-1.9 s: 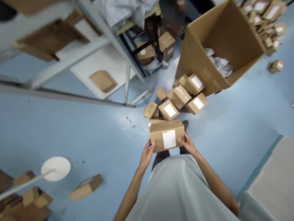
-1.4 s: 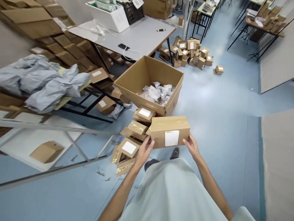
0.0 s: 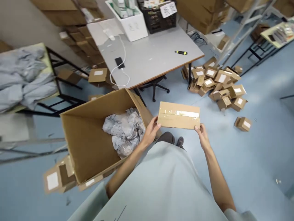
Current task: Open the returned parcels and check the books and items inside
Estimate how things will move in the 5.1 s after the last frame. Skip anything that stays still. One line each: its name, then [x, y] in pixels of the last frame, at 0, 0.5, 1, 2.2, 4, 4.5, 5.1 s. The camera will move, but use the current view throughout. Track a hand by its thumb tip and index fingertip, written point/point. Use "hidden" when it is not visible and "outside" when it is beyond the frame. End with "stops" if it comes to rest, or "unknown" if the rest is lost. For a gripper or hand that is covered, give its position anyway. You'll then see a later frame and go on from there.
long taped cardboard parcel with label: [179, 116] [160, 77] [149, 58] stops
flat cardboard parcel with white label: [54, 180] [54, 180] [54, 180] [54, 180] [54, 180] [54, 180] [24, 209]
left hand: [160, 124]/[160, 116] [147, 83]/[146, 82] [141, 63]/[141, 64] [148, 124]/[151, 124] outside [26, 215]/[31, 214] outside/[26, 212]
right hand: [195, 127]/[195, 126] [172, 73]/[173, 78] [156, 49]/[157, 56] [137, 110]/[138, 113] unknown

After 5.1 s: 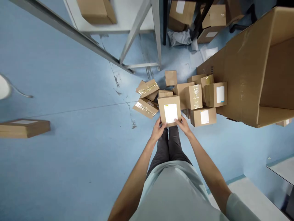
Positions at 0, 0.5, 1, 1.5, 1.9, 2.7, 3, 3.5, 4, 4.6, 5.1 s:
flat cardboard parcel with white label: [170, 111] [251, 163] outside outside outside outside outside outside outside stops
left hand: [167, 121]/[163, 115] [235, 188]/[226, 154] outside outside outside outside outside outside outside outside outside
right hand: [175, 118]/[175, 115] [254, 188]/[238, 165] outside outside outside outside outside outside outside outside outside

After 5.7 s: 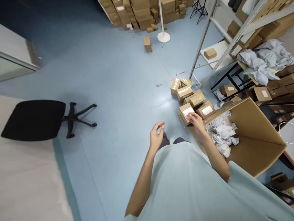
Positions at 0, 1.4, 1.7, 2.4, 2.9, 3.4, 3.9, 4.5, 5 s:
cardboard parcel with yellowish tape: [185, 93] [179, 96] [179, 94] [188, 96] [198, 165] outside outside outside outside
left hand: [163, 125]/[164, 123] [175, 91]/[176, 91] [175, 89]/[177, 88] [181, 81]/[188, 83] [194, 155]/[203, 155] [244, 208]/[251, 208] outside outside outside
right hand: [188, 113]/[188, 114] [179, 92]/[180, 95] [178, 89]/[179, 93] [185, 91]/[190, 99] [187, 178]/[194, 180] outside outside outside outside

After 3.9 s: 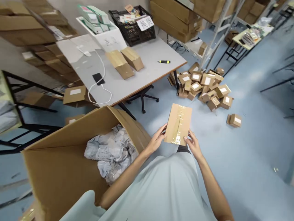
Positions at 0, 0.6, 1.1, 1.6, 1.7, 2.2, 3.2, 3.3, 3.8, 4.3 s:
cardboard parcel with yellowish tape: [178, 125] [160, 68] [146, 43] [132, 37] [130, 37] [124, 33] hidden hidden hidden hidden
left hand: [166, 134]/[169, 123] [157, 86]/[153, 80] [146, 61]/[145, 57] [136, 54]/[133, 53] [135, 55]/[132, 55] [128, 74]/[125, 77] outside outside outside outside
right hand: [185, 137]/[186, 127] [170, 79]/[168, 76] [155, 50]/[155, 52] [139, 46]/[140, 50] [138, 48]/[138, 50] [124, 58]/[121, 60] outside outside outside outside

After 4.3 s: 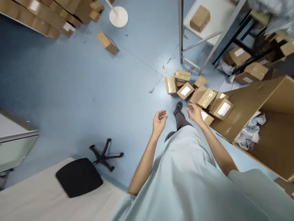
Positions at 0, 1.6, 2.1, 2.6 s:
oblong taped cardboard parcel: [170, 85] [160, 78] [155, 77] [187, 90]
small taped cardboard parcel: [182, 76] [169, 76] [169, 81] [207, 113]
left hand: [167, 113]/[165, 112] [163, 83]/[161, 86] [153, 83]/[154, 86] [170, 97]/[176, 89]
right hand: [186, 106]/[186, 104] [169, 77]/[173, 75] [168, 86]/[174, 84] [201, 126]/[207, 120]

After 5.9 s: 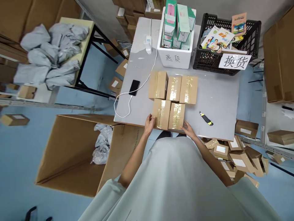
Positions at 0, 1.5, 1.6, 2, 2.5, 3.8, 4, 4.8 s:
long taped cardboard parcel with label: [158, 85] [158, 85] [157, 86] [173, 79] [182, 73] [183, 71] stops
flat cardboard parcel with white label: [174, 88] [174, 88] [174, 88] [187, 85] [196, 78] [197, 75] stops
cardboard parcel with yellowish tape: [189, 90] [189, 90] [188, 91] [202, 88] [211, 79] stops
oblong taped cardboard parcel: [161, 114] [157, 117] [157, 117] [157, 117] [157, 117] [173, 97] [172, 97] [166, 105]
small taped cardboard parcel: [176, 117] [173, 118] [173, 118] [173, 118] [173, 118] [188, 98] stops
left hand: [154, 116]/[152, 113] [149, 103]/[146, 101] [152, 97]/[150, 94] [170, 90]/[168, 88] [177, 84]/[173, 82] [168, 107]/[167, 104] [166, 107]/[166, 105] [162, 117]/[152, 106]
right hand: [179, 126]/[182, 120] [187, 108]/[195, 107] [189, 102]/[197, 102] [201, 97]/[203, 98] [211, 88]/[211, 90] [185, 109]/[189, 106] [173, 112]/[175, 108] [171, 119]/[173, 115]

